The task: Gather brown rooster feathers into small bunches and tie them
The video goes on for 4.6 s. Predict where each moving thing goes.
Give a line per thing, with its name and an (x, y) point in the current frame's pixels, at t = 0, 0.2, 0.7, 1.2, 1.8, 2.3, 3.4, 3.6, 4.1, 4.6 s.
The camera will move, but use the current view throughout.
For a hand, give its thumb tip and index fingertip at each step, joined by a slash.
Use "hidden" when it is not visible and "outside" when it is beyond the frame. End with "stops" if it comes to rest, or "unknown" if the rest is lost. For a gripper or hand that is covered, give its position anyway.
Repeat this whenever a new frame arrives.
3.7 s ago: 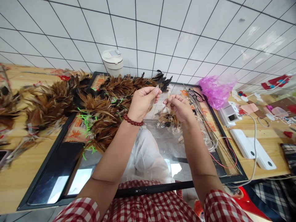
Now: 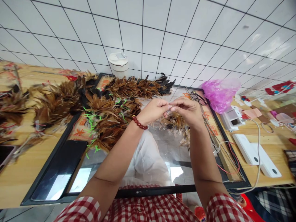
small bunch of brown feathers: (166, 113) (168, 114) (168, 111) (163, 106) (161, 103) (162, 106) (164, 118) (164, 119) (167, 120) (160, 112)
left hand: (173, 107)/(170, 114) (174, 110)/(172, 117) (171, 106)/(171, 112) (166, 99)/(167, 106) (164, 97)/(166, 104) (166, 100)/(167, 106) (177, 106)/(174, 113) (177, 105)/(173, 113) (181, 108)/(176, 117) (167, 101)/(169, 106)
right hand: (171, 109)/(171, 104) (173, 108)/(175, 109) (173, 103)/(172, 104) (179, 110)/(174, 110) (179, 112)/(175, 110) (185, 113)/(182, 115) (181, 106)/(171, 98) (180, 107)/(170, 100) (177, 104)/(175, 108) (179, 113)/(177, 112)

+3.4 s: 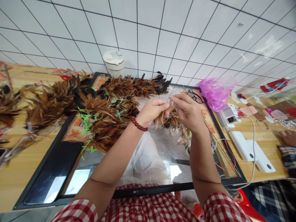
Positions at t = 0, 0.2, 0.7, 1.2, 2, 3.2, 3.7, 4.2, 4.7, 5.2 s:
small bunch of brown feathers: (160, 117) (160, 117) (163, 119) (156, 111) (160, 110) (160, 116) (155, 111) (151, 108) stops
left hand: (173, 104)/(170, 112) (173, 104)/(169, 112) (177, 107)/(172, 115) (163, 99)/(165, 104) (168, 97)/(167, 101) (170, 108)/(168, 113) (165, 101)/(164, 105) (161, 94)/(160, 99) (160, 93)/(158, 98) (159, 92)/(158, 98)
right hand: (177, 104)/(167, 97) (176, 105)/(165, 99) (173, 103)/(171, 106) (176, 112)/(174, 111) (168, 110)/(170, 112) (166, 105)/(165, 105) (166, 110)/(166, 104) (171, 103)/(171, 105) (172, 106)/(169, 105) (165, 109)/(163, 111)

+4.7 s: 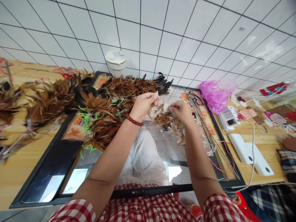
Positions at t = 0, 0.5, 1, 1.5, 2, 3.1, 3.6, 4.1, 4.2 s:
small bunch of brown feathers: (152, 108) (151, 108) (153, 109) (159, 112) (161, 112) (161, 115) (159, 115) stops
left hand: (162, 93)/(160, 98) (160, 93)/(159, 98) (162, 96)/(161, 100) (167, 100)/(165, 105) (167, 101)/(165, 106) (173, 104)/(170, 107) (169, 103)/(167, 107) (172, 104)/(169, 109) (172, 104)/(169, 109)
right hand: (173, 107)/(169, 106) (165, 110)/(163, 112) (168, 106)/(169, 107) (165, 110)/(166, 110) (166, 104)/(167, 104) (171, 102)/(171, 103) (172, 105)/(172, 107) (171, 100)/(170, 102) (173, 98)/(171, 98)

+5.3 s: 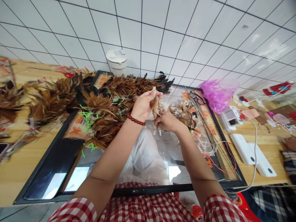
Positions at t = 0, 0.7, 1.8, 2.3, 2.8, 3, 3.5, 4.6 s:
small bunch of brown feathers: (155, 104) (152, 103) (160, 110) (161, 113) (162, 116) (162, 118) (157, 112) (162, 113)
left hand: (159, 90)/(158, 93) (158, 89)/(157, 94) (169, 99)/(167, 102) (172, 102)/(170, 106) (174, 104)/(172, 110) (175, 105)/(172, 112) (165, 98)/(166, 103) (171, 99)/(169, 102)
right hand: (158, 125)/(155, 126) (158, 129)/(153, 129) (168, 103)/(171, 95) (170, 101)/(169, 103) (173, 102)/(172, 104) (170, 101)/(172, 104) (173, 114)/(169, 114) (166, 104)/(168, 108)

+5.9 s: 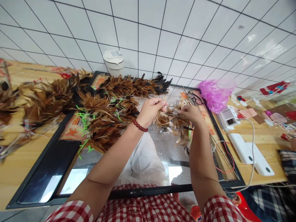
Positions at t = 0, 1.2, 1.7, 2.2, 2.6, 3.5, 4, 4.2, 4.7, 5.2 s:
small bunch of brown feathers: (158, 114) (157, 113) (158, 114) (160, 114) (161, 118) (155, 112) (152, 107) (150, 106) (151, 107) (160, 115)
left hand: (168, 101)/(167, 106) (166, 99)/(164, 104) (167, 100)/(165, 103) (167, 99)/(166, 102) (172, 105)/(170, 109) (163, 96)/(163, 101) (158, 91)/(158, 97) (156, 89)/(156, 95) (157, 90)/(156, 96) (165, 99)/(165, 103)
right hand: (178, 111)/(181, 114) (178, 111)/(177, 112) (175, 102)/(176, 105) (163, 106)/(166, 110) (172, 100)/(169, 99) (173, 115)/(170, 113) (170, 117)/(168, 112) (174, 113)/(172, 114) (186, 102)/(185, 107) (178, 97)/(174, 99)

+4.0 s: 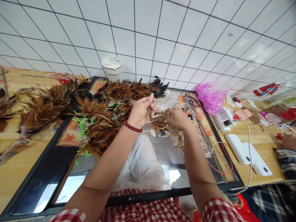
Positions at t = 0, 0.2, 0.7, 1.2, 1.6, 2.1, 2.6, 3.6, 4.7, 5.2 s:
small bunch of brown feathers: (149, 111) (147, 110) (148, 111) (157, 118) (155, 117) (159, 120) (158, 121) (152, 118) (157, 119) (159, 123)
left hand: (155, 95)/(155, 101) (153, 94)/(153, 99) (154, 94)/(154, 100) (162, 103)/(162, 106) (159, 101)/(158, 103) (167, 106)/(166, 110) (168, 108)/(165, 115) (161, 102)/(161, 106) (165, 104)/(165, 109) (170, 109)/(168, 116)
right hand: (168, 120)/(166, 115) (172, 115)/(170, 117) (183, 105)/(182, 110) (174, 101)/(170, 102) (168, 106)/(165, 104) (169, 106)/(169, 108) (166, 107)/(167, 106) (171, 109)/(174, 111) (168, 103)/(167, 100) (167, 105)/(167, 108)

